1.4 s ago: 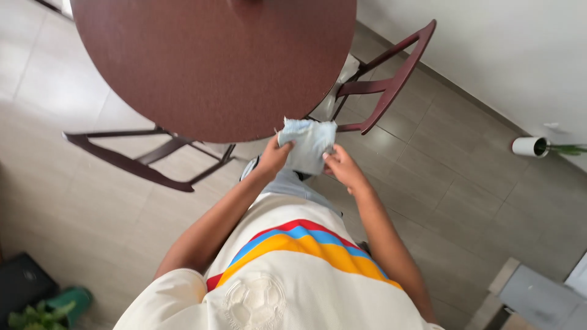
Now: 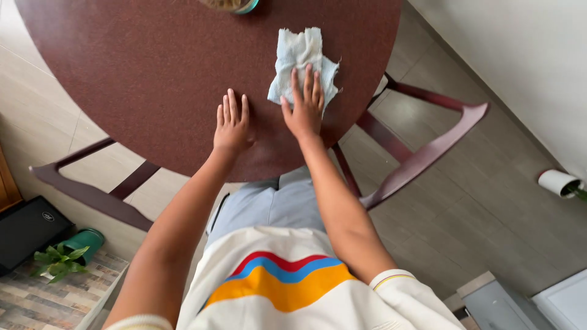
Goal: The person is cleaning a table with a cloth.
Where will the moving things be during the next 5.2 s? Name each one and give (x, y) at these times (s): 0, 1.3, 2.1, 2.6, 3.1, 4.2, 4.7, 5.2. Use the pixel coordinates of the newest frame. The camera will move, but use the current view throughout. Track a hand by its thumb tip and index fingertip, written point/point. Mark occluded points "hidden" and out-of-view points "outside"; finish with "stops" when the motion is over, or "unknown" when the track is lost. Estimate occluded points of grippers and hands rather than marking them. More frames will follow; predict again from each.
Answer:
light blue cleaning cloth: (302, 69) hidden (331, 96) hidden hidden (238, 116) (235, 146) (233, 157)
left hand: (255, 135)/(242, 97) (267, 160)/(241, 105) (267, 155)/(239, 100) (266, 156)/(237, 103) (265, 155)/(237, 101) (243, 223)/(245, 217) (203, 235)/(205, 222) (185, 231)/(183, 227)
right hand: (283, 97)/(295, 70) outside (315, 108)/(324, 89) unknown

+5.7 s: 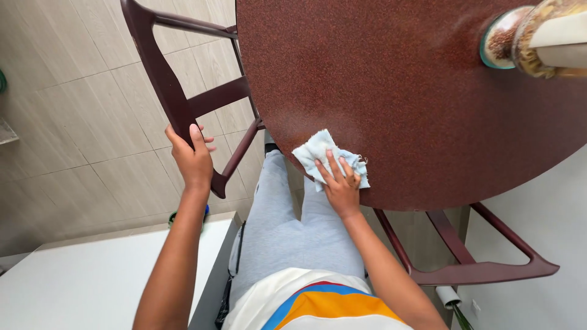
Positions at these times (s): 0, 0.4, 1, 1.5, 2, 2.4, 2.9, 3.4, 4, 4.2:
light blue cleaning cloth: (330, 162) (292, 65) (305, 125) (313, 167) (287, 17) (322, 81) (359, 148) (330, 181) (380, 222) (398, 219)
left hand: (194, 124)/(182, 116) (193, 129)/(189, 125) (192, 132)/(192, 129) (187, 127)/(188, 121) (187, 129)/(188, 125) (190, 126)/(190, 122) (191, 123)/(189, 120) (189, 113)/(182, 114) (359, 197)/(354, 188) (387, 197)/(376, 185)
right hand: (320, 177)/(315, 160) (277, 84)/(273, 57) unknown

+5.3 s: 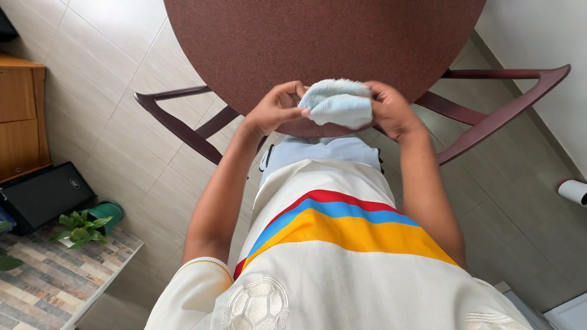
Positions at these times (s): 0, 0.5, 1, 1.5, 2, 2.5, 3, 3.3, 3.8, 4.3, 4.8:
light blue cleaning cloth: (338, 103) (321, 75) (319, 87) (309, 91) (314, 85) (303, 96) (307, 90) (309, 98) (305, 103) (303, 89) (307, 97)
left hand: (310, 112)/(308, 100) (297, 86)/(296, 69) (266, 54)/(263, 42) (263, 92)/(290, 95) (263, 96)/(266, 89) (244, 63)/(238, 60) (257, 98)/(259, 75) (257, 95)/(261, 80) (250, 90)/(248, 84) (251, 68)/(255, 72) (303, 102)/(303, 98)
right hand: (360, 99)/(352, 94) (347, 62)/(345, 56) (341, 65)/(343, 66) (339, 80)/(332, 72) (372, 86)/(372, 67) (372, 98)/(366, 95) (363, 101)/(366, 85) (363, 104)/(369, 89) (362, 133)/(363, 122) (357, 106)/(360, 100) (318, 97)/(319, 86)

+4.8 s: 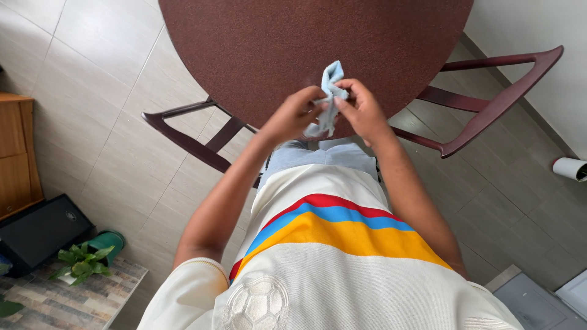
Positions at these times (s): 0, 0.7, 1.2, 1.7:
light blue cleaning cloth: (328, 99) (327, 116) (331, 108) (320, 80)
left hand: (326, 104)/(325, 100) (303, 115)/(307, 96) (306, 101)/(305, 79) (313, 115)/(315, 96)
right hand: (340, 98)/(338, 87) (341, 111)/(333, 99) (359, 93)/(356, 80) (374, 147)/(373, 141)

